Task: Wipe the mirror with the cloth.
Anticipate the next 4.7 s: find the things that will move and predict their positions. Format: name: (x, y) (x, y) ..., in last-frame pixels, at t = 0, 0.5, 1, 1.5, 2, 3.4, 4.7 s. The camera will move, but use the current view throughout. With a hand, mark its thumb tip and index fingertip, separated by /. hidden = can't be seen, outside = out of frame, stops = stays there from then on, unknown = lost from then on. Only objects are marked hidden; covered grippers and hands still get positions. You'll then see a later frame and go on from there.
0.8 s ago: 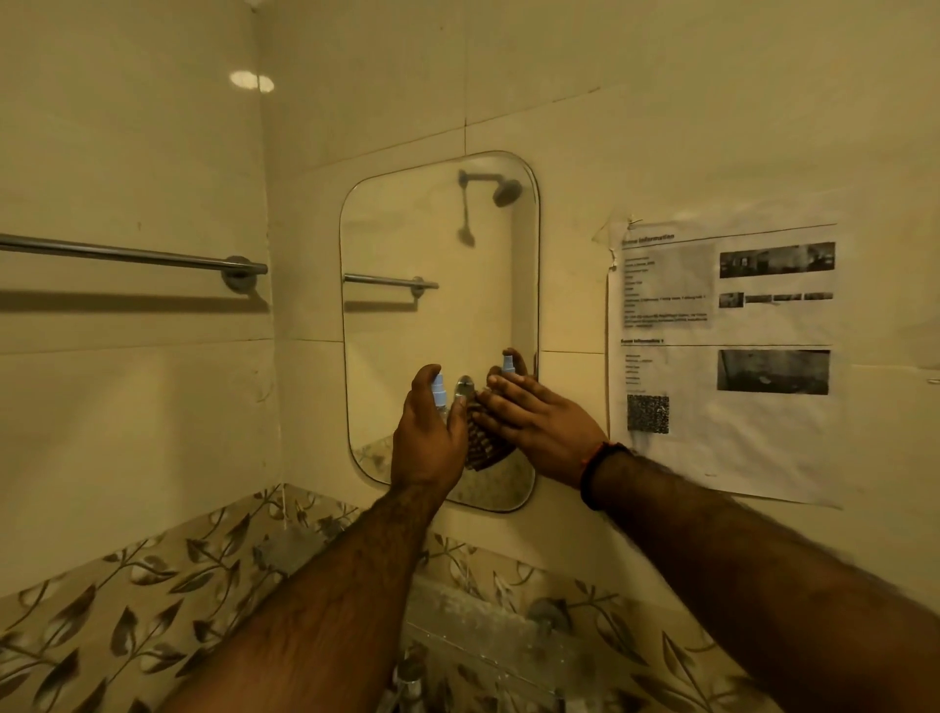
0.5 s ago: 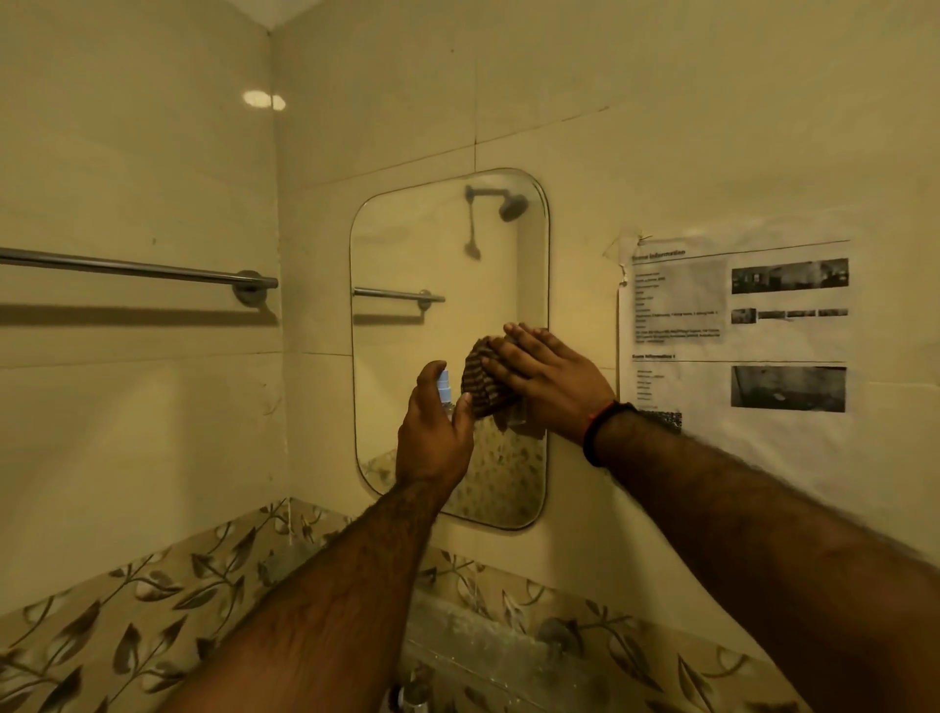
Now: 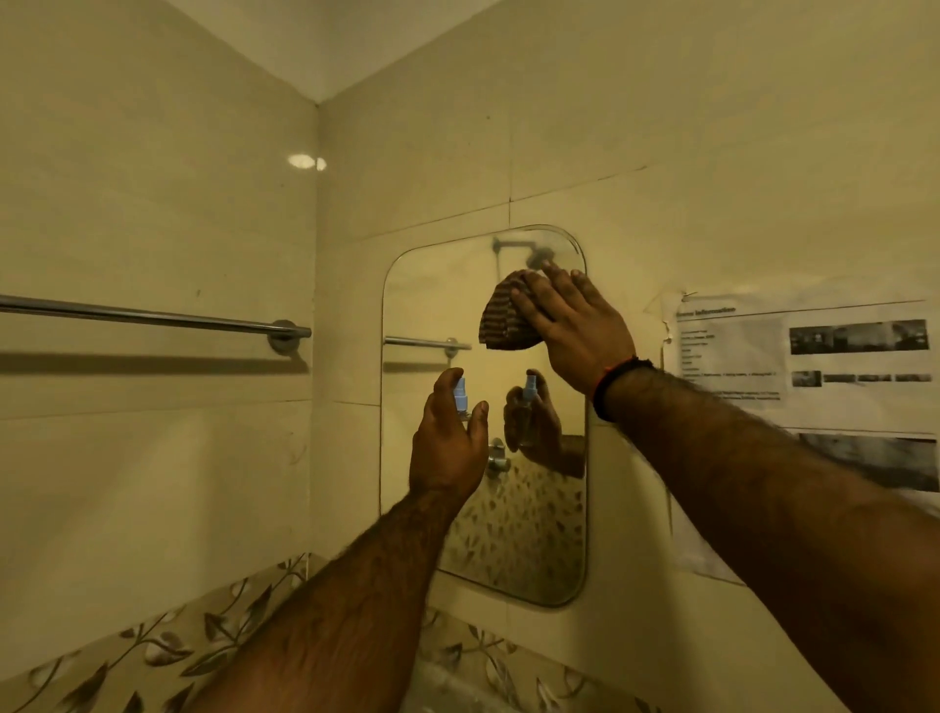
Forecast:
small spray bottle with blue top: (460, 400) (418, 385) (377, 384) (353, 390) (357, 419) (377, 514) (428, 541)
brown striped cloth: (513, 312) (471, 268) (419, 273) (393, 277) (380, 323) (421, 571) (483, 565)
left hand: (486, 403)/(455, 366) (442, 388)/(415, 356) (399, 385)/(372, 355) (375, 391)/(348, 361) (377, 419)/(353, 391) (399, 512)/(374, 483) (452, 540)/(424, 505)
right hand: (556, 333)/(522, 286) (505, 292)/(486, 242) (445, 291)/(430, 249) (406, 294)/(402, 253) (392, 337)/(383, 301) (417, 567)/(397, 536) (508, 580)/(488, 548)

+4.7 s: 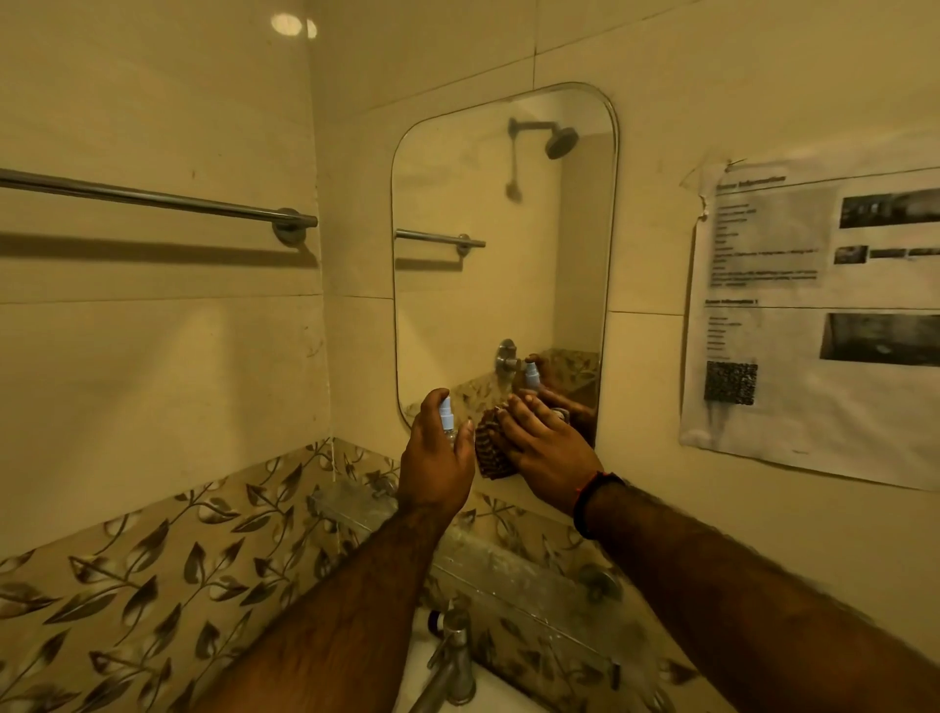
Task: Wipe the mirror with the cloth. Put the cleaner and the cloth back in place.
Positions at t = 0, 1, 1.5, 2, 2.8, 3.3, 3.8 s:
small spray bottle with blue top: (446, 420) (444, 448) (447, 390) (503, 366) outside outside outside
brown striped cloth: (496, 444) (533, 512) (506, 418) (573, 382) outside outside outside
left hand: (469, 420)/(441, 389) (469, 449)/(443, 416) (473, 393)/(444, 356) (531, 370)/(499, 330) outside outside outside
right hand: (519, 456)/(502, 430) (565, 544)/(561, 523) (544, 429)/(522, 402) (631, 395)/(596, 348) outside outside outside

